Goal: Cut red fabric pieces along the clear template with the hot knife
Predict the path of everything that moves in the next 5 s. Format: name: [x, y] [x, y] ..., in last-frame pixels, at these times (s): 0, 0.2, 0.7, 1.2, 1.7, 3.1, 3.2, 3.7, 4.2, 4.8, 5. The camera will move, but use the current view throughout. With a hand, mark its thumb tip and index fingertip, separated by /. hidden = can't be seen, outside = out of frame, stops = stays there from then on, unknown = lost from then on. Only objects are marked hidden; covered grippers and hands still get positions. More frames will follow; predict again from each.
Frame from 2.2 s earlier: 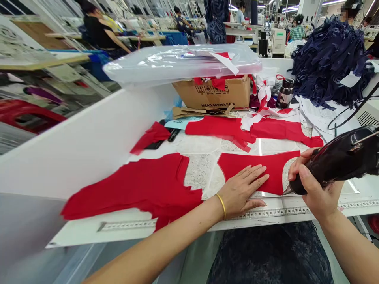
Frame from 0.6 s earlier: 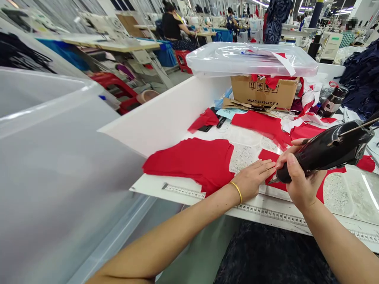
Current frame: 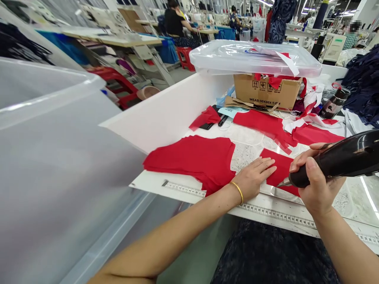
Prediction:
black electric hot knife: [338, 159] [340, 161] [355, 168] [347, 158] [361, 169] [349, 137] [338, 128] [302, 114] [299, 113] [293, 119] [293, 120]
left hand: [259, 175]/[277, 169] [258, 175]/[275, 170] [257, 175]/[276, 169] [261, 180]/[277, 181] [258, 175]/[274, 171] [276, 187]/[288, 179] [277, 182]/[286, 175] [292, 197]/[289, 173] [294, 208]/[291, 176] [296, 206]/[292, 178] [296, 205]/[291, 179]
right hand: [303, 158]/[311, 150] [304, 160]/[311, 155] [324, 162]/[331, 155] [303, 157]/[310, 154] [324, 164]/[332, 160] [318, 135]/[322, 133] [308, 128]/[313, 126] [279, 113]/[288, 112] [276, 113]/[284, 111] [269, 121]/[274, 118] [268, 121]/[274, 122]

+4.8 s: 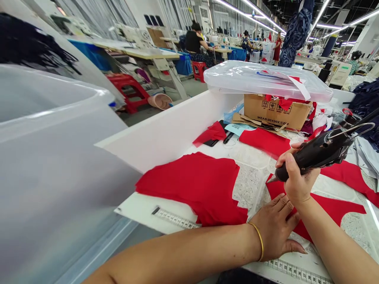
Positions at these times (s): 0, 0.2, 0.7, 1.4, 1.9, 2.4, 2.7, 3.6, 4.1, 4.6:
black electric hot knife: [314, 154] [313, 154] [328, 167] [337, 189] [347, 154] [341, 155] [367, 165] outside outside outside
left hand: [311, 254]/[303, 212] [311, 253]/[302, 213] [319, 281]/[310, 228] outside/[314, 241] [290, 215]/[295, 203] [290, 214]/[293, 201] [302, 239]/[300, 213] [303, 257]/[304, 220] [301, 276]/[308, 229] [301, 278]/[309, 231]
right hand: [286, 152]/[291, 149] [285, 152]/[290, 152] [295, 165]/[300, 162] [307, 182]/[312, 176] [317, 149]/[322, 147] [313, 151]/[318, 152] [331, 157]/[335, 154] [355, 167]/[356, 165] [372, 169]/[375, 167] [369, 168]/[373, 165]

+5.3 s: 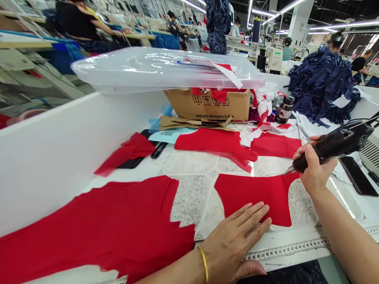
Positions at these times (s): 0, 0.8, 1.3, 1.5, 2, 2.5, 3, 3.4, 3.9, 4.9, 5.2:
black electric hot knife: [332, 145] [333, 144] [341, 144] [343, 145] [345, 146] [338, 139] [312, 149] stops
red fabric piece: [261, 194] [261, 194] [261, 194] [261, 194] [261, 194] [263, 198] [256, 215] [213, 249] [116, 227] [137, 214] [102, 222]
left hand: [266, 281]/[272, 222] [292, 255]/[289, 206] [292, 258]/[290, 207] [292, 259]/[290, 208] [292, 256]/[292, 208] [231, 180]/[236, 175] [220, 211]/[218, 213] [173, 270]/[188, 240] [26, 212]/[56, 208] outside/[27, 250] [172, 191]/[179, 187]
right hand: [305, 144]/[312, 140] [307, 144]/[313, 140] [313, 142]/[319, 140] [318, 141]/[321, 139] [319, 141]/[323, 140] [316, 143]/[324, 140] [292, 194]/[299, 198] [250, 187]/[230, 188] [215, 182]/[219, 188] [213, 238]/[212, 247] [249, 218]/[242, 220]

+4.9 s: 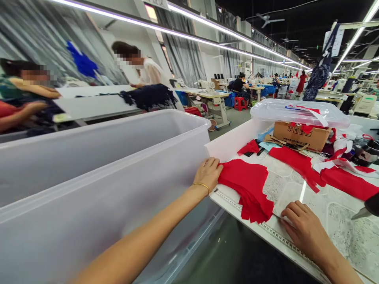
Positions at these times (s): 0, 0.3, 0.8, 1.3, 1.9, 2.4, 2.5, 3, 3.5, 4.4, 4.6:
red fabric piece: [246, 180] [237, 175] stops
red fabric piece: [349, 182] [349, 182] [358, 185] [350, 208] [337, 216] [329, 216] [326, 214] [320, 210] [331, 214] stops
left hand: [214, 170]/[222, 172] [265, 176]/[268, 176] [321, 177]/[318, 180] [304, 208]/[299, 211] [281, 213]/[299, 211] [304, 226]/[309, 223] [303, 227]/[309, 223] [309, 181]/[309, 179] [295, 195]/[293, 201] [296, 198]/[295, 206] [295, 196]/[293, 205]
right hand: [285, 216]/[283, 220] [313, 220]/[306, 219] [329, 224]/[319, 218] [348, 237]/[339, 229] outside [319, 191]/[317, 193] [315, 186]/[315, 188] [332, 202]/[333, 208] outside outside outside

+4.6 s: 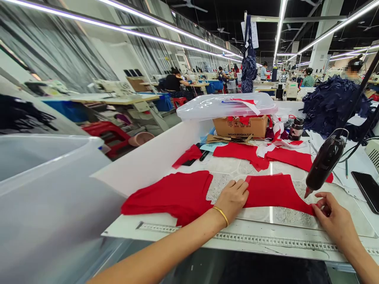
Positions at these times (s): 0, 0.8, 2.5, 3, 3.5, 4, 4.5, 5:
black electric hot knife: [326, 162] [326, 162] hidden hidden [334, 152] [315, 143] [314, 143] [307, 162]
red fabric piece: [272, 191] [273, 192] [268, 190] [268, 191] [263, 189] [262, 189] [262, 189] [269, 191]
left hand: [241, 190]/[242, 199] [244, 191]/[246, 198] [324, 264]/[322, 223] [323, 263]/[321, 221] [297, 223]/[294, 194] [299, 224]/[294, 195] [301, 225]/[295, 196] [247, 208]/[252, 191]
right hand: [313, 203]/[315, 199] [319, 207]/[322, 203] unknown

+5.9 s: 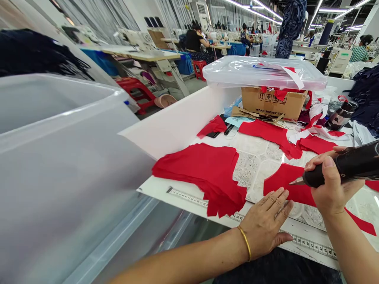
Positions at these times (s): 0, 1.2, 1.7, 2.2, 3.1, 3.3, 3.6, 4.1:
black electric hot knife: [346, 166] [312, 154] [313, 165] [314, 168] [332, 134] [327, 134] [326, 133] [326, 140]
left hand: [295, 243]/[292, 203] [302, 252]/[293, 205] [311, 254]/[301, 206] [312, 253]/[303, 206] [299, 225]/[291, 188] stops
right hand: [324, 156]/[333, 151] [280, 152]/[288, 150] [285, 164]/[295, 154] [283, 168]/[293, 156] [305, 132]/[314, 131] [303, 131]/[311, 132] [301, 131]/[308, 136] [300, 137]/[307, 140]

